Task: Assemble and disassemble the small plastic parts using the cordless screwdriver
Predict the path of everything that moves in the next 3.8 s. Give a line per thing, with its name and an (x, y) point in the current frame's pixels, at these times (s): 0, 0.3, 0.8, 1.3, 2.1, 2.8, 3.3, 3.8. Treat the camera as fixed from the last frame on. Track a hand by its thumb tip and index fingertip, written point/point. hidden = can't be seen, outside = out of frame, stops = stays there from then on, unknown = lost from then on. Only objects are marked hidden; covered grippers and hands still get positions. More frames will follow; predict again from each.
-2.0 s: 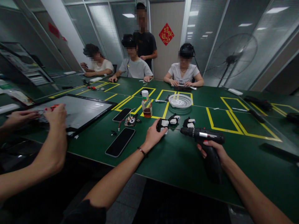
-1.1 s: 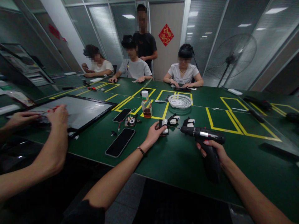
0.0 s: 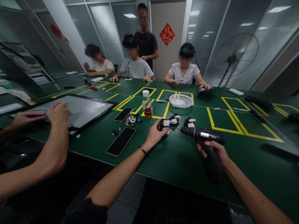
black cordless screwdriver: (209, 144) (209, 144) (209, 144) (210, 144) (209, 144) (222, 146) (250, 155) (230, 145)
left hand: (168, 128)/(162, 120) (169, 128)/(162, 120) (168, 129)/(163, 118) (168, 129)/(164, 119) (168, 129)/(164, 119) (167, 127)/(161, 119) (171, 131)/(166, 119) (172, 133)/(169, 120)
right hand: (206, 142)/(201, 148) (206, 142)/(200, 147) (205, 142)/(200, 149) (205, 142)/(201, 149) (205, 142)/(200, 149) (217, 143)/(210, 148) (244, 151)/(236, 150) (226, 139)/(235, 149)

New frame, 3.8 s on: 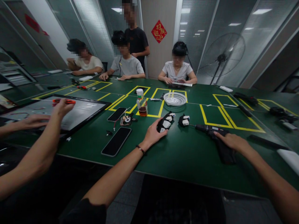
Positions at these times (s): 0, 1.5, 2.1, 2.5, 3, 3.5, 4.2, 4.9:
left hand: (167, 130)/(164, 118) (168, 131)/(164, 120) (168, 130)/(163, 120) (168, 129)/(163, 121) (171, 133)/(168, 123) stops
right hand: (217, 134)/(225, 142) (175, 134)/(173, 125) (174, 138)/(173, 131) (175, 134)/(173, 134) (175, 129)/(174, 128) (174, 130)/(175, 131) (173, 130)/(174, 130) (173, 132)/(175, 131)

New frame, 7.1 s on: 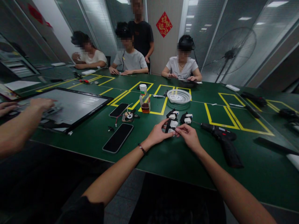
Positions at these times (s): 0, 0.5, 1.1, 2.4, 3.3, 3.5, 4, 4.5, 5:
black cordless screwdriver: (226, 140) (226, 140) (226, 140) (226, 140) (227, 140) (226, 140) (241, 143) (230, 150) (216, 160)
black and white plastic assembly: (171, 126) (172, 127) (171, 127) (173, 127) (167, 122) (167, 122) (166, 122) (166, 122) (168, 123)
left hand: (174, 133)/(170, 119) (174, 135)/(171, 120) (174, 133)/(171, 120) (173, 130)/(173, 122) (168, 122)/(167, 118) (168, 122)/(167, 118) (168, 123)/(166, 118) (169, 125)/(164, 116) (171, 128)/(166, 116)
right hand: (177, 130)/(177, 129) (177, 131)/(178, 131) (177, 131)/(178, 130) (178, 130)/(178, 130) (225, 139)/(232, 139) (221, 144)/(228, 144) (237, 148)/(242, 145) (226, 150)/(213, 143) (211, 158)/(203, 156)

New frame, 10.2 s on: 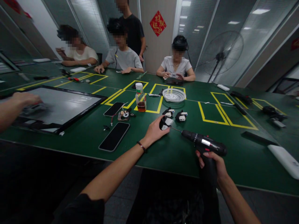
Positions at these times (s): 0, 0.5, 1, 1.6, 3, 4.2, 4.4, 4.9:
black cordless screwdriver: (208, 154) (210, 153) (220, 147) (222, 142) (220, 140) stops
black and white plastic assembly: (166, 123) (166, 122) (163, 121) (165, 122) (171, 123) stops
left hand: (169, 128)/(166, 116) (168, 130)/(165, 115) (167, 128)/(163, 115) (168, 128)/(164, 115) (174, 124)/(173, 121) (176, 123)/(174, 119) stops
right hand: (205, 153)/(198, 155) (208, 152)/(201, 154) (216, 144)/(212, 144) (219, 138)/(227, 132) (179, 117)/(177, 117) (180, 120)/(176, 117) stops

